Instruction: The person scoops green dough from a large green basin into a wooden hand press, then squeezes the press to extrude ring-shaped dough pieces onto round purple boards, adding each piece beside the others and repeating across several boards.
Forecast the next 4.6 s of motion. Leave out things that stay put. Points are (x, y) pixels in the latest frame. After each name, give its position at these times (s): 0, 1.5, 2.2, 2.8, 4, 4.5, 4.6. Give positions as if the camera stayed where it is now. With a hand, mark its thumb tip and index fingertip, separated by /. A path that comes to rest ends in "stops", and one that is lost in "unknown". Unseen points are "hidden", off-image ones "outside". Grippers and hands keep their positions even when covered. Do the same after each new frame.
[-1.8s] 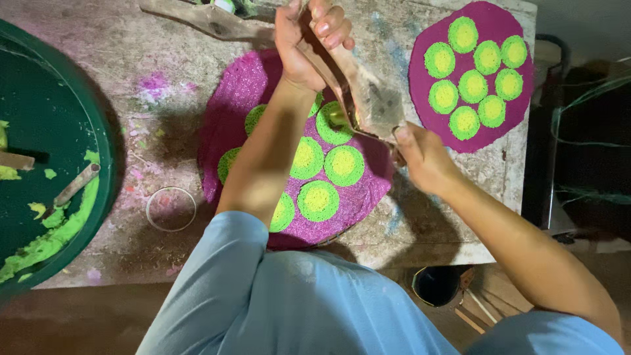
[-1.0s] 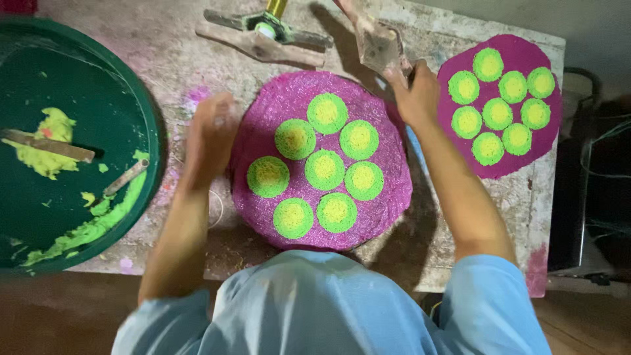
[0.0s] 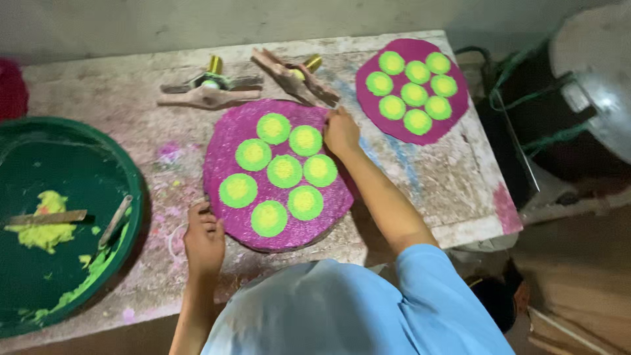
purple sheet with eight dough rounds: (279, 173) (434, 120) (427, 116) stops
round purple sheet: hidden (301, 183) (301, 183) (306, 156) (277, 161) (254, 154) (254, 154)
round woven bamboo tray: hidden (244, 165) (244, 165) (278, 172) (275, 166) (262, 160) (262, 160)
left hand: (221, 220)/(207, 202) (377, 76)/(371, 60) (372, 59)/(365, 60) (256, 113)/(246, 99) (234, 205)/(209, 177) (174, 226)/(171, 226) (172, 222)/(162, 217)
right hand: (322, 122)/(327, 112) (473, 58)/(475, 49) (466, 54)/(473, 56) (362, 142)/(360, 142) (291, 174)/(288, 156) (264, 64)/(284, 31) (229, 70)/(240, 26)

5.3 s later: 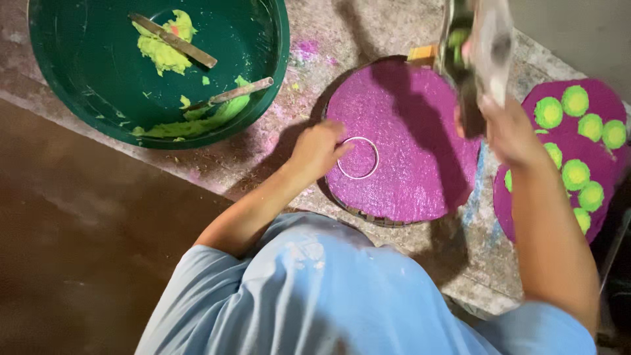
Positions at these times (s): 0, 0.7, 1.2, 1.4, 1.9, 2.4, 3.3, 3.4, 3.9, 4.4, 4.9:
wooden press body with brass barrel for green dough: (456, 47) (363, 156) (373, 156) (359, 150) (434, 174) (481, 207) (121, 184) (1, 99) (94, 76) (116, 99) (99, 70)
wooden press handle with white plunger: (493, 47) (388, 146) (396, 147) (382, 142) (462, 167) (525, 202) (166, 235) (172, 173) (140, 13) (139, 27) outside
thin white ring mould: (357, 158) (359, 168) (359, 168) (359, 168) (359, 168) (375, 121) (356, 107) stops
narrow spatula for green dough: (235, 94) (235, 94) (235, 94) (235, 94) (235, 94) (235, 94) (235, 94) (235, 94) (204, 103) (229, 142) (210, 150)
green dough: (202, 122) (202, 122) (202, 122) (202, 122) (202, 122) (202, 122) (202, 122) (202, 122) (202, 122) (208, 133) (175, 133)
left hand: (354, 140)/(347, 124) (305, 70)/(333, 89) (334, 69)/(349, 91) (316, 59)/(333, 84) (372, 151)/(370, 109) (377, 153)/(388, 79) (130, 187)/(158, 163) (27, 157)/(102, 137) (109, 81)/(88, 36) (133, 88)/(101, 61) (108, 54)/(61, 7)
right hand: (480, 96)/(460, 99) (412, 168)/(407, 195) (414, 170)/(421, 182) (399, 165)/(400, 172) (482, 197)/(464, 220) (500, 250)/(453, 234) (196, 229)/(221, 200) (206, 171)/(219, 145) (232, 112)/(229, 83) (249, 159)/(246, 135) (226, 166)/(220, 150)

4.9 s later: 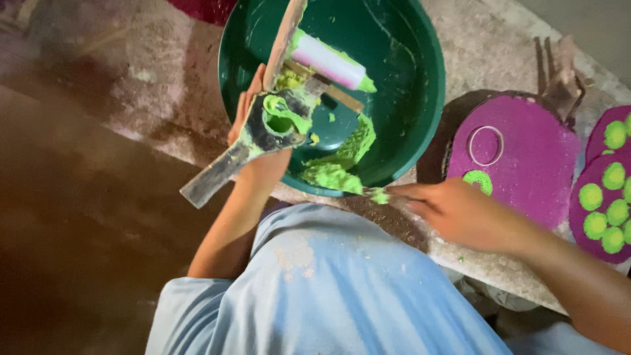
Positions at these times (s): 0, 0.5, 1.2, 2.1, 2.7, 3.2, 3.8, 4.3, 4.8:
wooden press body with brass barrel for green dough: (276, 121) (320, 122) (273, 97) (306, 109) (275, 62) (272, 47) (424, 187) (493, 287) (566, 234)
wooden press handle with white plunger: (304, 49) (377, 76) (326, 42) (365, 68) outside outside (561, 186) outside (603, 268)
narrow spatula for green dough: (380, 193) (357, 126) (382, 106) (345, 119) (337, 131) (354, 133) (414, 112) stops
green dough: (337, 176) (336, 115) (292, 89) (319, 105) (303, 111) (319, 116) (334, 162) stops
left hand: (290, 108)/(270, 71) (334, 139)/(338, 95) (303, 101)/(292, 59) (315, 125)/(323, 63) (303, 68)/(288, 13) (297, 54)/outside (425, 221)/(443, 192) (505, 298)/(522, 277) (519, 203)/(531, 165)
right hand: (408, 211)/(386, 193) (378, 143)/(378, 135) (439, 136)/(428, 122) (364, 138)/(361, 122) (361, 150)/(348, 117) (368, 147)/(356, 120) (630, 208)/outside outside/(609, 353) (587, 327)/(538, 264)

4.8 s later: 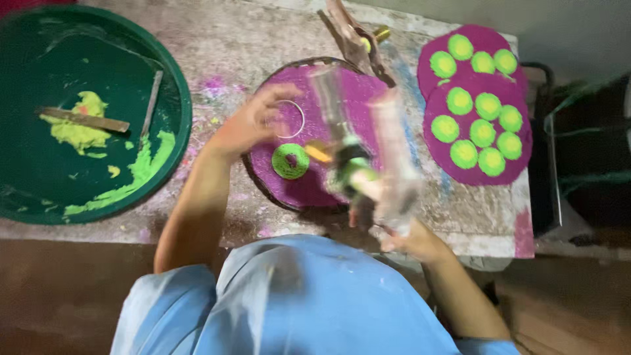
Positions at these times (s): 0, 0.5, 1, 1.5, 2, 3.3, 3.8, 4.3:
wooden press body with brass barrel for green dough: (347, 163) (385, 136) (377, 148) (297, 186) (307, 155) (334, 150) (388, 127) (324, 127)
wooden press handle with white plunger: (392, 182) (429, 152) (423, 165) (339, 167) (336, 133) (361, 134) (431, 124) (357, 112)
round purple sheet: (320, 136) (324, 123) (309, 110) stops
round woven bamboo tray: (317, 135) (322, 124) (312, 122) stops
thin white ring mould: (286, 118) (286, 118) (292, 155) (289, 156) (289, 156) (289, 156) (292, 152) (283, 120)
left hand: (293, 150)/(301, 112) (268, 145)/(242, 120) (286, 190)/(295, 173) (238, 106)/(287, 89) (244, 98)/(248, 84) (275, 99)/(302, 91) (294, 182)/(296, 120) (260, 76)/(293, 61)
right hand: (383, 249)/(353, 204) (397, 207)/(380, 175) (382, 219)/(370, 185) (370, 194)/(333, 217) (367, 153)/(365, 179) (395, 164)/(395, 187) (454, 153)/(394, 162) (381, 134)/(356, 160)

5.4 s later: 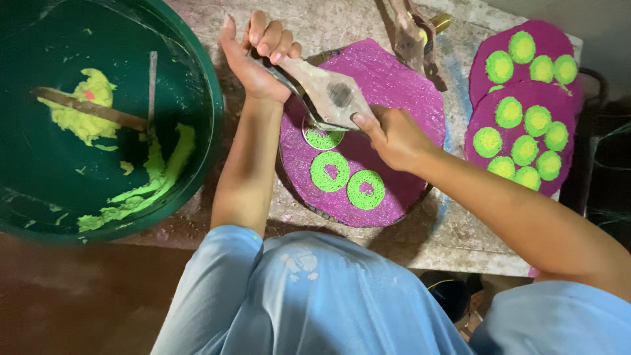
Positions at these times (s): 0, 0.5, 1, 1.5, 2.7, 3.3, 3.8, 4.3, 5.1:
wooden press body with brass barrel for green dough: (317, 110) (344, 102) (426, 106) (466, 175) (130, 320) outside (8, 192) (2, 190) outside
wooden press handle with white plunger: (337, 95) (369, 84) (455, 108) (492, 184) (143, 354) (17, 59) (29, 99) (2, 97) outside
round purple sheet: (362, 136) (362, 136) (362, 136) (375, 155) (358, 123) stops
round woven bamboo tray: (357, 136) (357, 136) (357, 136) (359, 148) (306, 149) stops
thin white ring mould: (323, 129) (323, 129) (324, 127) (276, 146) stops
narrow spatula for green dough: (152, 94) (152, 94) (152, 94) (152, 94) (152, 94) (152, 94) (134, 144) (109, 213) (181, 179)
green dough: (156, 182) (156, 182) (156, 182) (156, 182) (156, 182) (156, 182) (156, 182) (128, 207) (184, 167)
left hand: (224, 16)/(252, 42) (262, 21)/(306, 21) (334, 144)/(311, 92) (322, 75)/(334, 56) (108, 305)/(138, 266) (32, 180)/(50, 148) (26, 159)/outside (34, 157)/outside outside
right hand: (356, 116)/(362, 124) (394, 106)/(399, 118) (458, 158)/(419, 155) (476, 219)/(437, 198) (167, 349)/(192, 304) (102, 88)/(66, 67) (209, 121)/(211, 120) (160, 215)/(138, 196) (214, 183)/(213, 173)

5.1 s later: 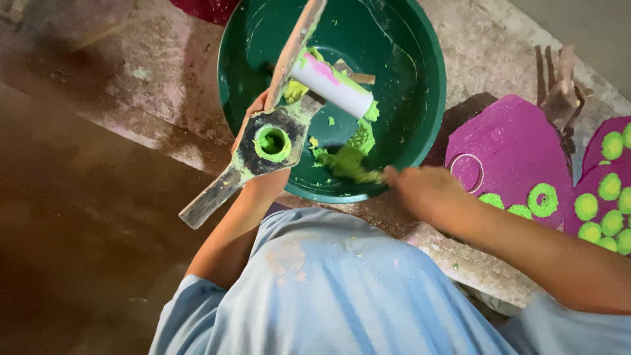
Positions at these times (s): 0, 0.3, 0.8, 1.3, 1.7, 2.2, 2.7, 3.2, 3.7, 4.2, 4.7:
wooden press body with brass barrel for green dough: (271, 143) (269, 142) (270, 135) (267, 125) (256, 93) (310, 117) (271, 88) (264, 95) (265, 99) (259, 96) (241, 55)
wooden press handle with white plunger: (308, 71) (306, 68) (306, 60) (302, 49) (290, 15) (379, 82) (343, 23) (328, 42) (330, 32) (323, 33) outside
narrow spatula for green dough: (373, 177) (354, 171) (327, 145) (329, 137) (395, 154) (348, 137) (378, 103) (375, 104) (369, 80) (344, 108) (324, 123)
green dough: (349, 163) (334, 162) (312, 142) (308, 130) (359, 145) (329, 117) (296, 78) (286, 84) (290, 92) (281, 84) (276, 99)
left hand: (284, 121)/(271, 90) (294, 125)/(272, 91) (287, 117)/(272, 85) (292, 114)/(271, 80) (281, 91)/(260, 54) (338, 134)/(342, 91) (308, 99)/(307, 63) (297, 98)/(305, 65) (292, 97)/(285, 42) (291, 96)/(282, 49) (272, 57)/(261, 18)
right hand: (399, 188)/(390, 178) (380, 182)/(365, 168) (350, 157)/(335, 142) (351, 150)/(341, 139) (422, 164)/(408, 151) (375, 140)/(374, 126) (413, 124)/(401, 99) (444, 136)/(436, 122) (464, 124)/(446, 103) (395, 136)/(381, 115) (349, 137)/(333, 104)

